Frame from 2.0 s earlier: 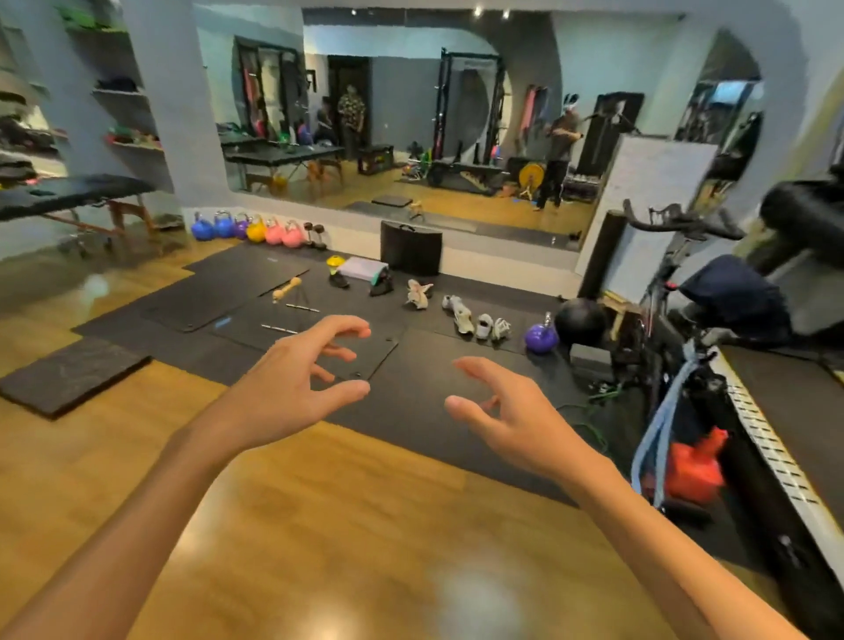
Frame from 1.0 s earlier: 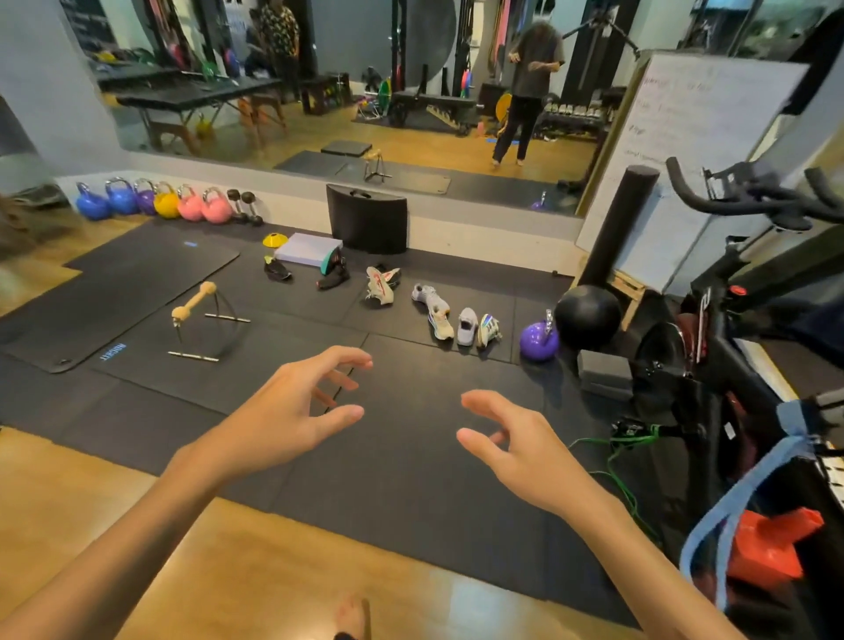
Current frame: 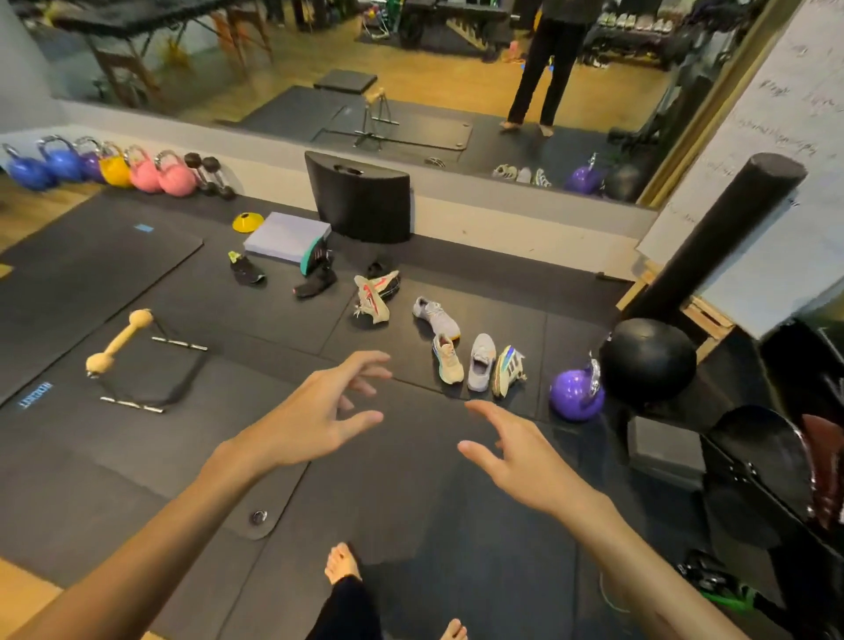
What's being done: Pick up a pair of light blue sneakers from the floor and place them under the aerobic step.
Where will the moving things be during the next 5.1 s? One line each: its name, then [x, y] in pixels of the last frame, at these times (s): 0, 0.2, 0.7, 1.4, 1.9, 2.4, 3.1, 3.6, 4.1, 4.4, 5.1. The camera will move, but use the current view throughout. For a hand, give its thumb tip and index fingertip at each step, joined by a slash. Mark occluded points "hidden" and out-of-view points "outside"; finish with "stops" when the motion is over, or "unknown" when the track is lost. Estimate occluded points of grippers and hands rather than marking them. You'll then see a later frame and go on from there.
light blue sneaker: [437, 318] [437, 318] [437, 318] [437, 318] [438, 319] [444, 319] [434, 321] [437, 315] [441, 257] [484, 172] [561, 153]
light blue sneaker: [481, 362] [481, 362] [481, 362] [481, 362] [483, 361] [483, 358] [473, 341] [467, 329] [478, 280] [523, 217] [591, 176]
left hand: [383, 414]/[391, 358] [365, 346]/[372, 304] [375, 249]/[388, 223] [447, 312]/[455, 303] [419, 318]/[424, 308] [430, 319]/[426, 310] [427, 330]/[430, 324] [426, 331]/[428, 325] [440, 287]/[445, 272] [489, 209]/[490, 198] [569, 134]/[581, 129]
right hand: [459, 442]/[465, 398] [431, 371]/[437, 341] [417, 276]/[425, 269] [446, 337]/[455, 322] [478, 382]/[477, 376] [470, 373]/[474, 371] [467, 352]/[469, 352] [460, 353]/[464, 349] [470, 303]/[474, 297] [515, 218]/[520, 219] [579, 146]/[589, 147]

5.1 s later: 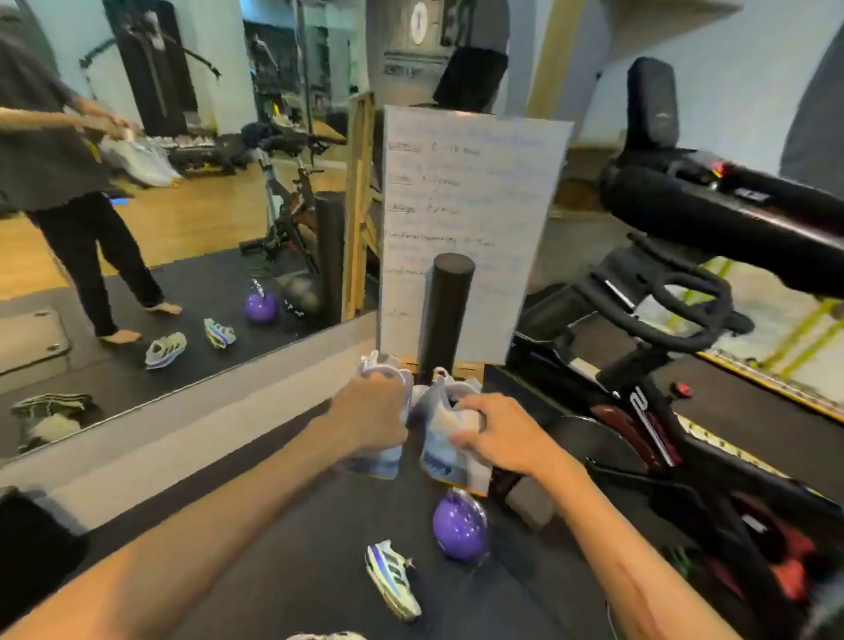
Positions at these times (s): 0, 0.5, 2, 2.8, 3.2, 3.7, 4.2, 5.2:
light blue sneaker: [384, 422] [702, 551] hidden hidden hidden hidden hidden hidden
light blue sneaker: [452, 433] outside hidden hidden hidden hidden hidden hidden
left hand: [397, 411]/[396, 390] [709, 548]/[724, 531] unknown
right hand: [448, 434]/[452, 423] [842, 631]/[842, 611] unknown

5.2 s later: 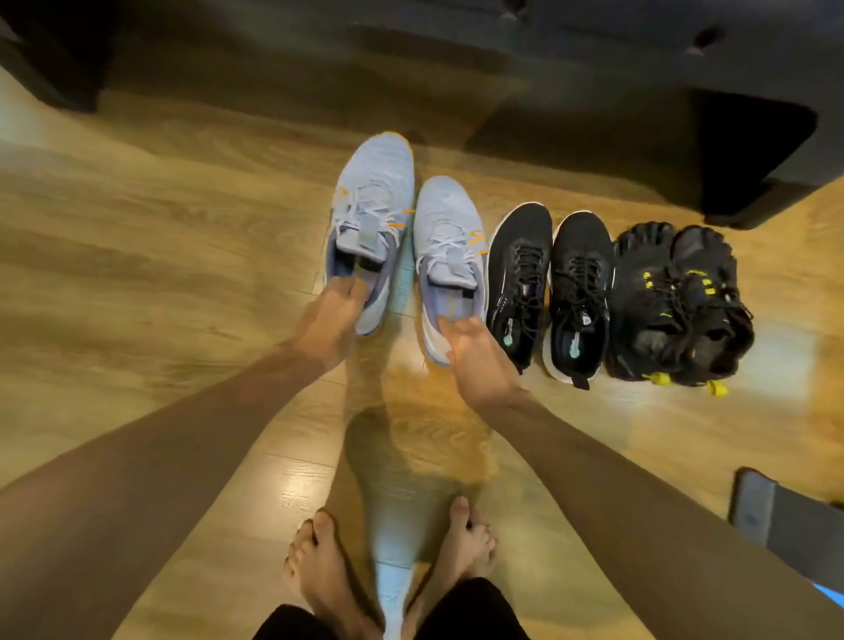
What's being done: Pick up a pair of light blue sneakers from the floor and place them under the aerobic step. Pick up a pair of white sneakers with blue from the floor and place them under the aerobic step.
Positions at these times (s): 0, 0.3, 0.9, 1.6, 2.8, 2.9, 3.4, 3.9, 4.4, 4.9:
light blue sneaker: [369, 227] [377, 239] [319, 244] [319, 244] hidden hidden hidden hidden hidden hidden
left hand: [340, 320]/[356, 295] [362, 312]/[369, 308] unknown
right hand: [461, 353]/[442, 313] [452, 332]/[444, 316] unknown

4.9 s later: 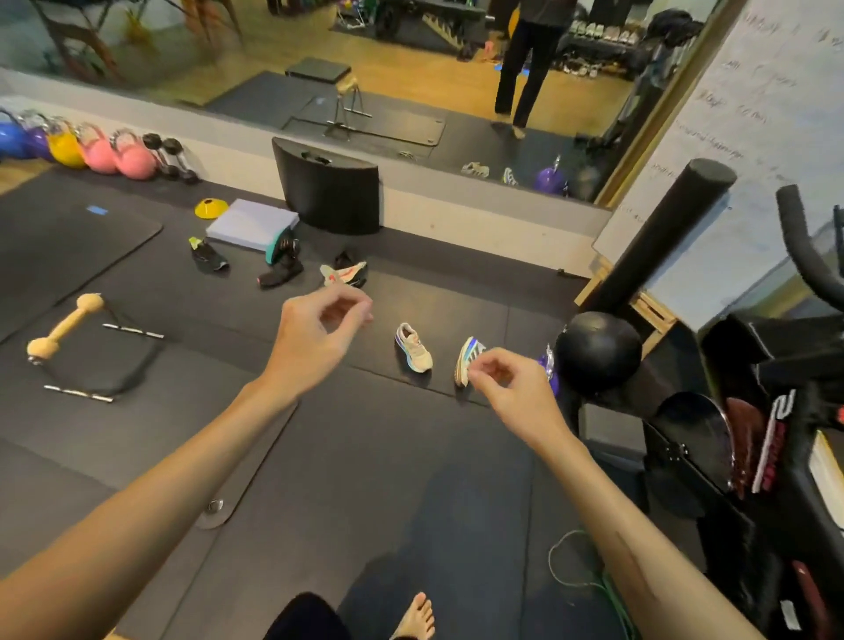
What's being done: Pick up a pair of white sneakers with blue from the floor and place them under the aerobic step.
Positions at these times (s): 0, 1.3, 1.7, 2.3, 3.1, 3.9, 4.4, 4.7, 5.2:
white sneaker with blue trim: [413, 347] [413, 347] [413, 347] [416, 352] [421, 334] [432, 342] [430, 344] [445, 289] [414, 168]
white sneaker with blue trim: [470, 360] [470, 360] [470, 360] [467, 365] [463, 345] [456, 360] [455, 356] [463, 304] [448, 168]
left hand: [361, 308]/[368, 309] [440, 302]/[450, 297] [429, 337]/[435, 333] [398, 341]/[405, 337] [422, 335]/[410, 332] [419, 358]/[421, 349] [437, 349]/[430, 348] [452, 289]/[444, 292] [418, 159]/[415, 154]
right hand: [473, 378]/[471, 381] [462, 309]/[456, 307] [438, 346]/[439, 344] [477, 350]/[488, 352] [468, 351]/[465, 350] [446, 362]/[449, 366] [446, 356]/[450, 357] [462, 301]/[461, 305] [444, 154]/[452, 160]

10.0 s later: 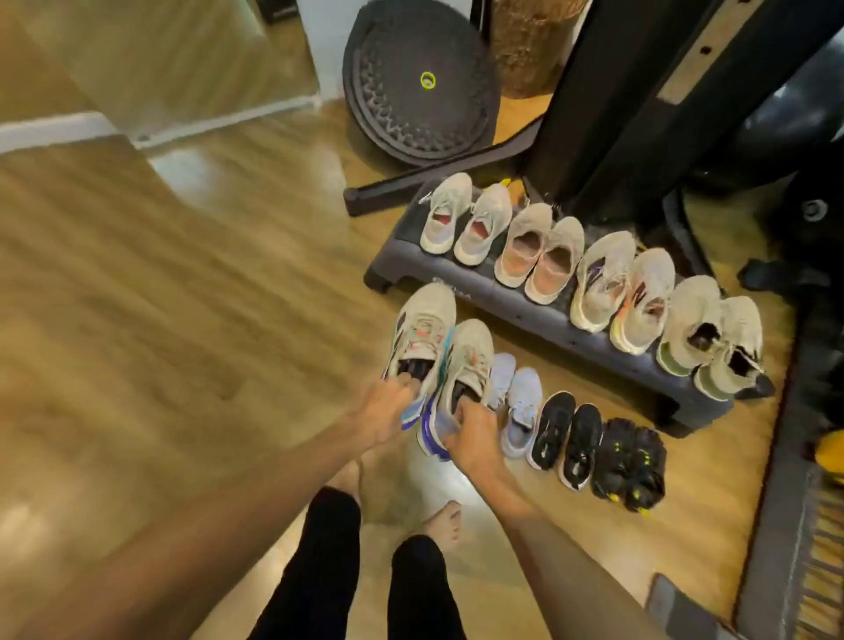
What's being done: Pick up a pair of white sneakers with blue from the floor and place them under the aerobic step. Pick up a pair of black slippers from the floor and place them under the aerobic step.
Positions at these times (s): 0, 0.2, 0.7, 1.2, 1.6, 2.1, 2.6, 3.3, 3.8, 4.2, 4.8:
white sneaker with blue trim: [421, 346] [425, 334] [435, 345] [432, 345] [440, 321] [440, 321] [440, 321] hidden hidden hidden hidden
white sneaker with blue trim: [460, 383] [456, 363] [459, 364] [461, 358] [468, 349] [468, 349] [468, 349] hidden hidden hidden hidden
left hand: [394, 408]/[409, 386] [395, 380]/[407, 370] [413, 375]/[420, 369] [424, 370]/[426, 362] [488, 260]/[499, 237] unknown
right hand: [453, 430]/[459, 424] [453, 408]/[452, 400] [449, 395]/[447, 389] [447, 374]/[453, 363] [499, 263]/[509, 238] unknown

